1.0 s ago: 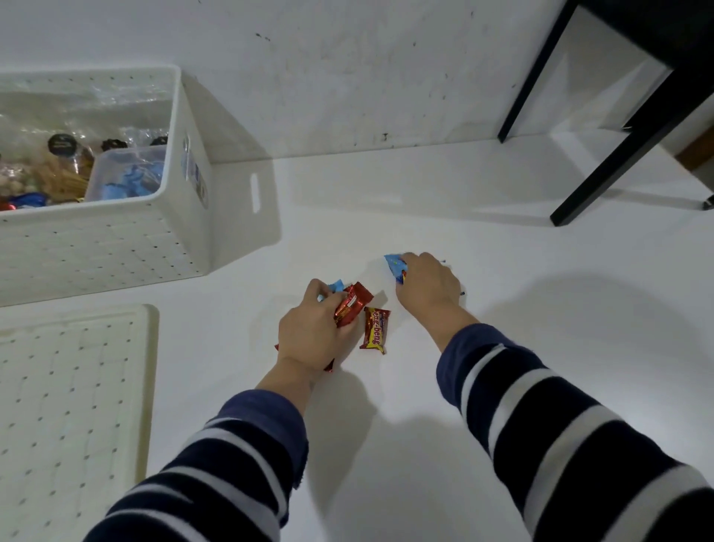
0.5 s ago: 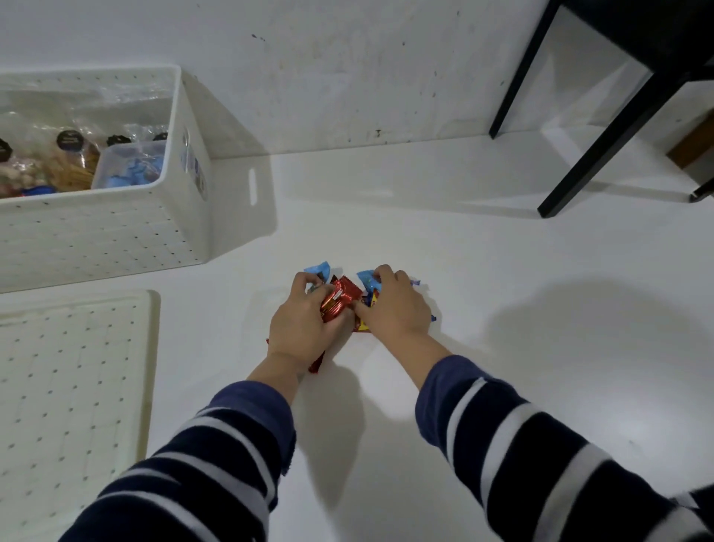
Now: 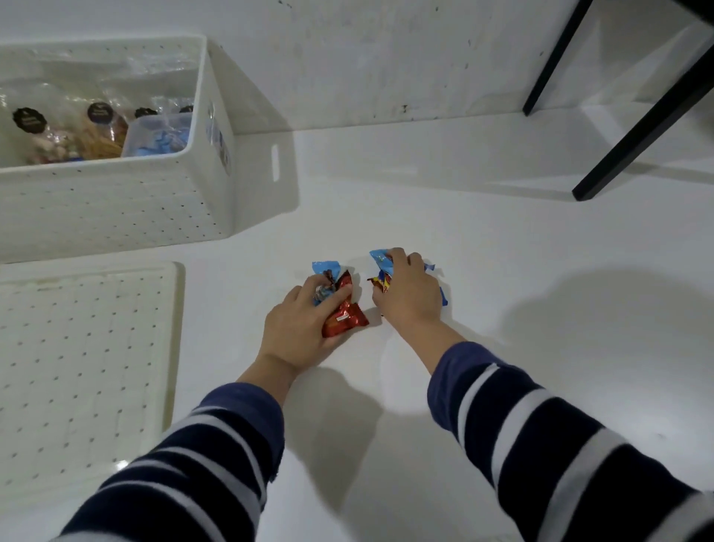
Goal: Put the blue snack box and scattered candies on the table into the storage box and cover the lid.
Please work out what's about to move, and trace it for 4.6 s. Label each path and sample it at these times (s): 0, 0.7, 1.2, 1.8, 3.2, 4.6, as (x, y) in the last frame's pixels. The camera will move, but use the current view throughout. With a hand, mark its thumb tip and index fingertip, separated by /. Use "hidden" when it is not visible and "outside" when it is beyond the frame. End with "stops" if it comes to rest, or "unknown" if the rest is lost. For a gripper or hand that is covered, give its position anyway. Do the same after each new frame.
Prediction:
bunch of red and blue wrapped candies: (339, 304) (280, 212) outside outside hidden hidden
bunch of blue and brown-yellow wrapped candies: (385, 269) (353, 207) (43, 36) outside hidden hidden
white perforated storage box lid: (84, 374) (84, 374) (84, 374) (84, 374) outside (24, 109)
left hand: (355, 328)/(345, 291) (281, 239)/(268, 228) outside outside outside outside
right hand: (379, 283)/(393, 253) (350, 224)/(353, 192) (47, 69)/(23, 9) outside (30, 438)/(108, 363) (112, 94)/(161, 75)

